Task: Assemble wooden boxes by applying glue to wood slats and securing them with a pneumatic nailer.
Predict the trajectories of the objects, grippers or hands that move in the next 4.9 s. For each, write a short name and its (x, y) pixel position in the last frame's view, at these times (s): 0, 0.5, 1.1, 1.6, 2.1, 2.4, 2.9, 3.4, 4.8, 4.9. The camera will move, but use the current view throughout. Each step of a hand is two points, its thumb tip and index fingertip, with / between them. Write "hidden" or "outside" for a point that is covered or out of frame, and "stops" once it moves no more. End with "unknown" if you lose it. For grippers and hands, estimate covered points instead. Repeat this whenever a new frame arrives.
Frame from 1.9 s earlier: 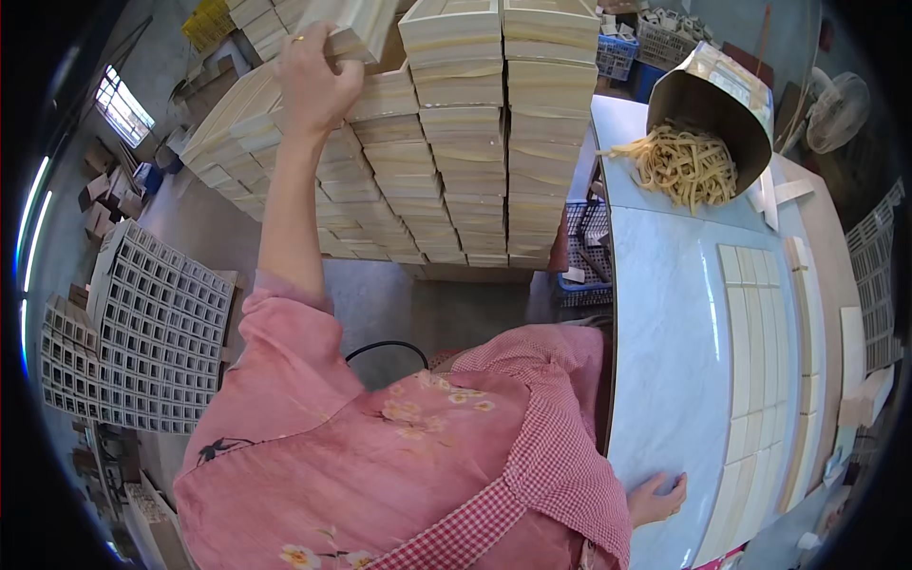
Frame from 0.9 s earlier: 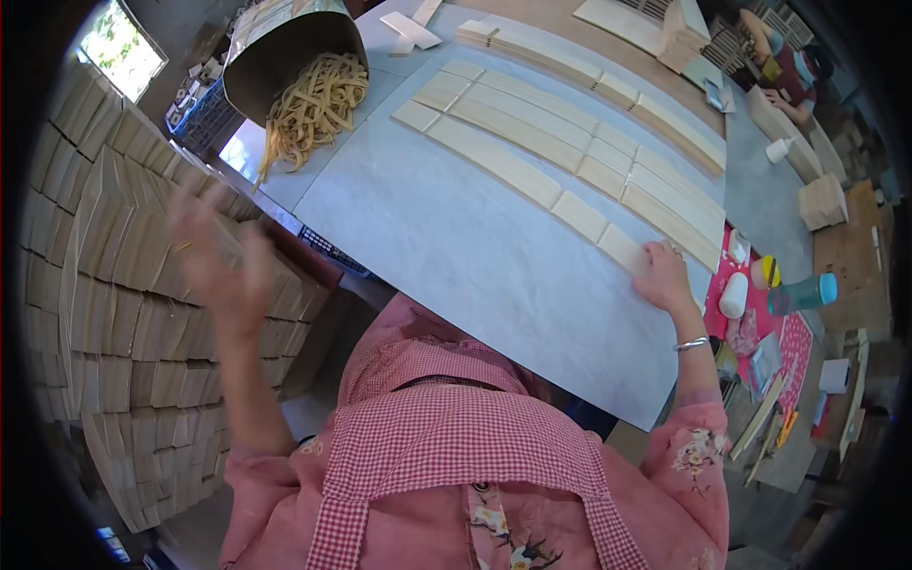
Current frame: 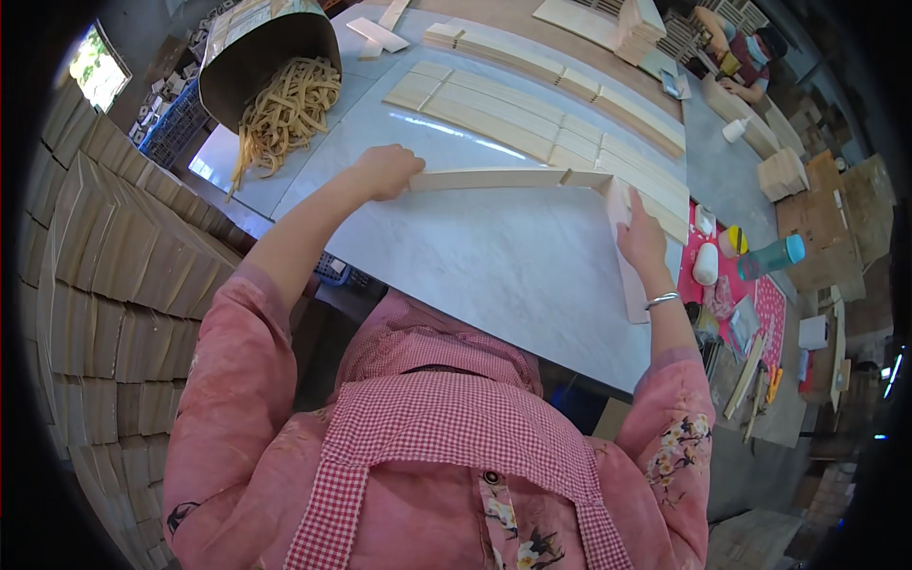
grooved wooden slat that folds into a box frame: (549, 178) (530, 172) (481, 203) (481, 206) (486, 205) (477, 203) (444, 234) (474, 227) (494, 234) (496, 237)
tan rubber band: hidden hidden hidden hidden hidden hidden (337, 134) (441, 101) (518, 276) (530, 273)
left hand: (405, 175)/(407, 171) (385, 186)/(398, 178) (413, 183)/(419, 167) (418, 197)/(415, 166) (412, 234)/(415, 172) (415, 235)/(416, 177) (425, 257)/(426, 196) (418, 262)/(422, 194) (407, 261)/(407, 194) (406, 260)/(408, 194)
right hand: (629, 222)/(631, 215) (590, 223)/(585, 225) (501, 242)/(511, 236) (508, 241)/(514, 235) (430, 241)/(408, 217) (425, 237)/(401, 224) (342, 139)/(346, 133) (442, 107)/(447, 107) (608, 276)/(608, 246) (604, 262)/(607, 223)

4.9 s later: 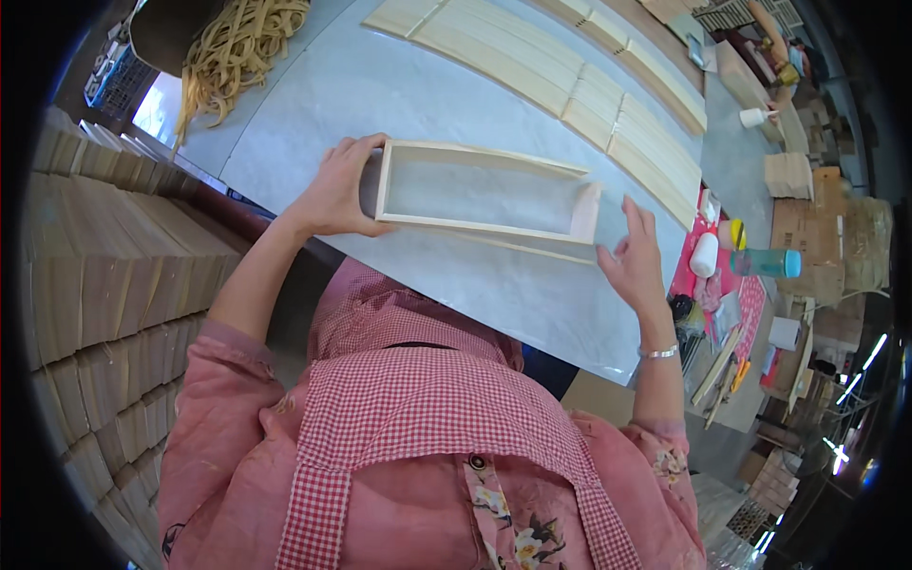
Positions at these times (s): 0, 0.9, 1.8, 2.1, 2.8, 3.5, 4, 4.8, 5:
white glue bottle with red nozzle: (704, 254) (704, 254) (704, 254) (704, 254) (704, 254) (704, 254) (704, 254) (721, 255) (732, 250)
left hand: (383, 224)/(388, 143) (377, 200)/(383, 180) (387, 198)/(386, 197) (383, 200)/(378, 203) (373, 220)/(372, 204) (402, 160)/(406, 150) (382, 197)/(392, 165) (326, 198)/(331, 224) (337, 205)/(339, 236)
right hand: (609, 244)/(619, 202) (592, 237)/(588, 217) (386, 215)/(411, 213) (404, 208)/(423, 207) (586, 237)/(581, 238) (601, 217)/(591, 224) (579, 269)/(578, 258) (722, 250)/(728, 267) (737, 255)/(737, 262)

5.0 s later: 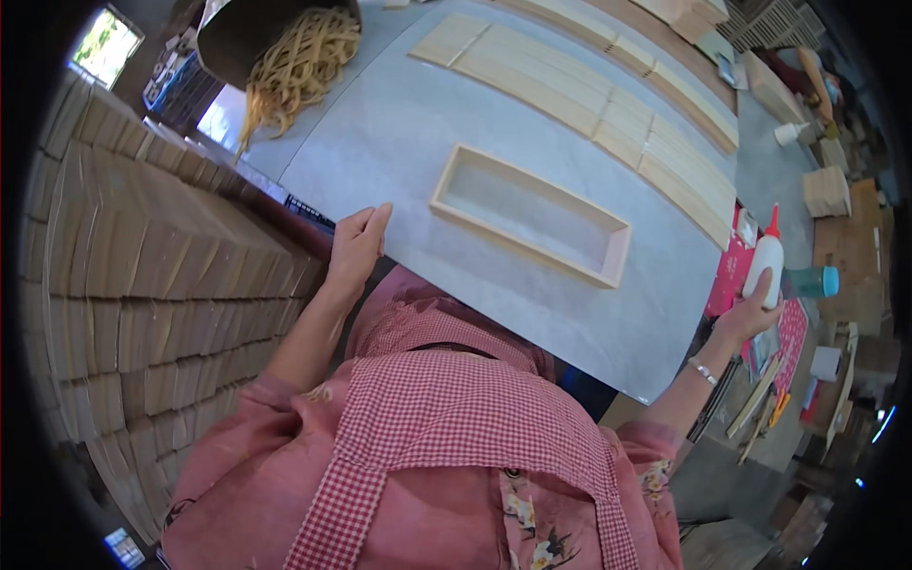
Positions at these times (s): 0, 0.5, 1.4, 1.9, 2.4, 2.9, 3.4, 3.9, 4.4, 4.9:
white glue bottle with red nozzle: (765, 266) (537, 236) (522, 188) (555, 193) (623, 240) (667, 278) (667, 312) (593, 298) (517, 247) (601, 303)
left hand: (384, 210)/(383, 239) (344, 210)/(352, 242) (334, 218)/(344, 246) (332, 220)/(340, 248) (344, 212)/(352, 242) (349, 215)/(353, 236) (355, 208)/(359, 233) (350, 216)/(354, 246) (327, 243)/(337, 254) (353, 223)/(359, 242)
right hand: (769, 270)/(771, 281) (537, 248)/(572, 220) (511, 198)/(551, 172) (544, 198)/(585, 178) (615, 244)/(655, 234) (661, 279)/(697, 278) (662, 314)/(697, 311) (591, 310)/(629, 293) (506, 255)/(550, 229) (595, 310)/(637, 295)

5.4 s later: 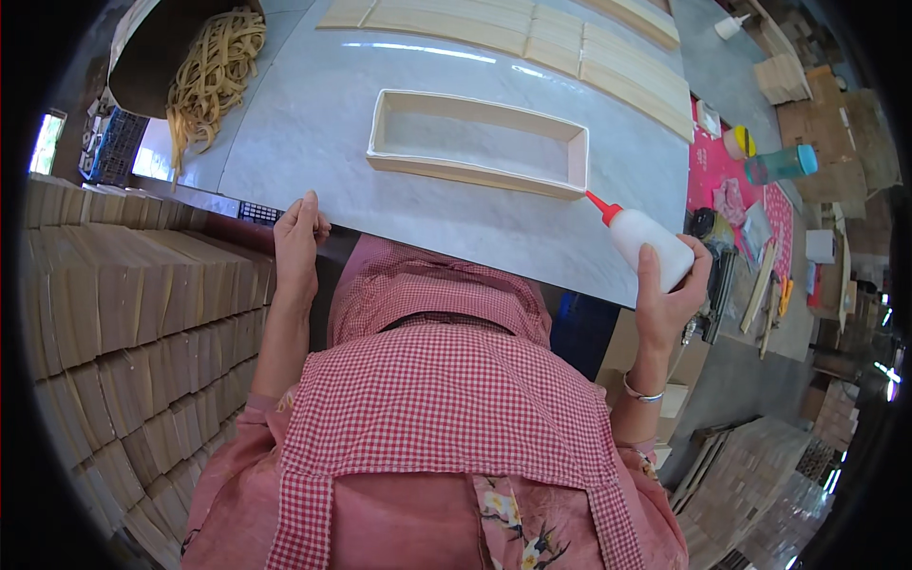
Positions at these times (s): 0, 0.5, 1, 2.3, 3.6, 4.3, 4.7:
grooved wooden slat that folds into a box frame: (477, 142) (477, 142) (477, 142) (477, 142) (456, 175) (456, 178) (473, 179)
white glue bottle with red nozzle: (648, 245) (711, 184) (717, 164) stops
thin rectangular wooden panel: hidden hidden hidden (783, 346) (466, 133) (463, 136) (483, 138)
left hand: (308, 196)/(321, 222) (303, 212)/(307, 208) (288, 182)/(295, 181) (266, 177)/(264, 196) (368, 165)/(363, 158) stops
right hand: (645, 250)/(677, 237) (708, 190)/(727, 203) (721, 161)/(729, 173) (740, 347)/(753, 354) (557, 181)/(534, 111) (550, 175)/(530, 115) (600, 205)/(601, 197)

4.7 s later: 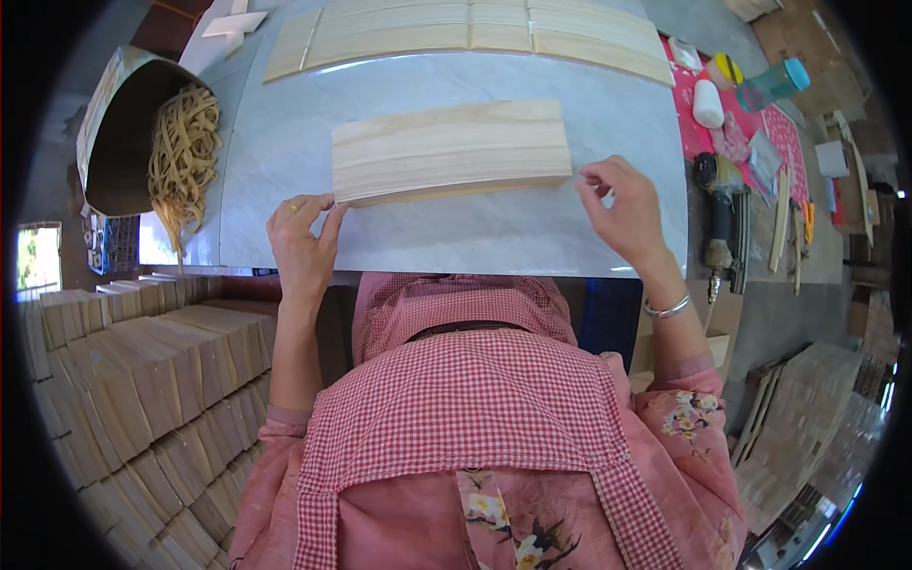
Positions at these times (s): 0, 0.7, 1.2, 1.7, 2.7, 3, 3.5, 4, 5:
grooved wooden slat that folds into a box frame: (453, 190) (453, 194) (517, 185) (461, 199) (429, 202) (413, 205) (468, 191) (494, 183) (411, 186)
thin rectangular wooden panel: (450, 147) (455, 149) (486, 143) (447, 151) (449, 154) (444, 155) (459, 149) (485, 141) (467, 133)
yellow and black pneumatic nailer: (720, 211) (720, 211) (720, 211) (720, 192) (658, 201) (654, 192) (645, 189) (626, 176) (513, 189)
left hand: (342, 210)/(334, 201) (328, 216)/(320, 210) (493, 189)/(473, 153) (525, 175)/(511, 140) (539, 170)/(527, 143) (531, 176)/(516, 142) (387, 195)/(377, 159) (428, 189)/(409, 156) (419, 201)/(401, 163)
right hand: (588, 182)/(587, 174) (568, 185)/(572, 187) (638, 185)/(650, 158) (710, 216)/(728, 211) (641, 228)/(651, 232) (641, 225)/(651, 226) (633, 221)/(644, 216) (614, 209)/(625, 206) (508, 236)/(523, 211)

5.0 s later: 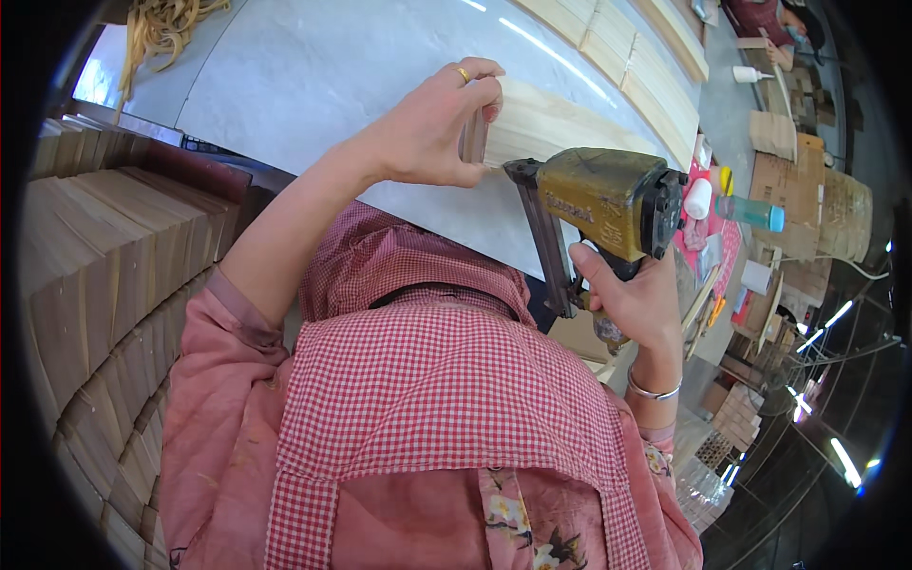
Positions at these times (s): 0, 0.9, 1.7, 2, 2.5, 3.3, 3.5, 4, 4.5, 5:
grooved wooden slat that folds into a box frame: (477, 142) (439, 90) (467, 101) (465, 102) (462, 101) (471, 117) (475, 116) (480, 117) stops
thin rectangular wooden panel: (563, 131) (486, 93) (514, 84) (513, 86) (509, 86) (518, 98) (523, 100) (529, 98) stops
yellow and black pneumatic nailer: (596, 214) (637, 250) (571, 278) (558, 280) (556, 279) (618, 254) (621, 255) (628, 252) (588, 246) (585, 252)
left hand: (469, 160)/(483, 115) (445, 227)/(424, 156) (472, 9)/outside (473, 6)/outside (486, 9)/(467, 2) outside outside outside stops
right hand: (580, 254)/(590, 234) (614, 276)/(624, 258) (538, 306)/(562, 277) (524, 308)/(543, 294) (524, 307)/(540, 295) (596, 277)/(606, 266) (598, 271)/(604, 272) (598, 275)/(609, 267) (568, 280)/(586, 253) (558, 286)/(574, 270)

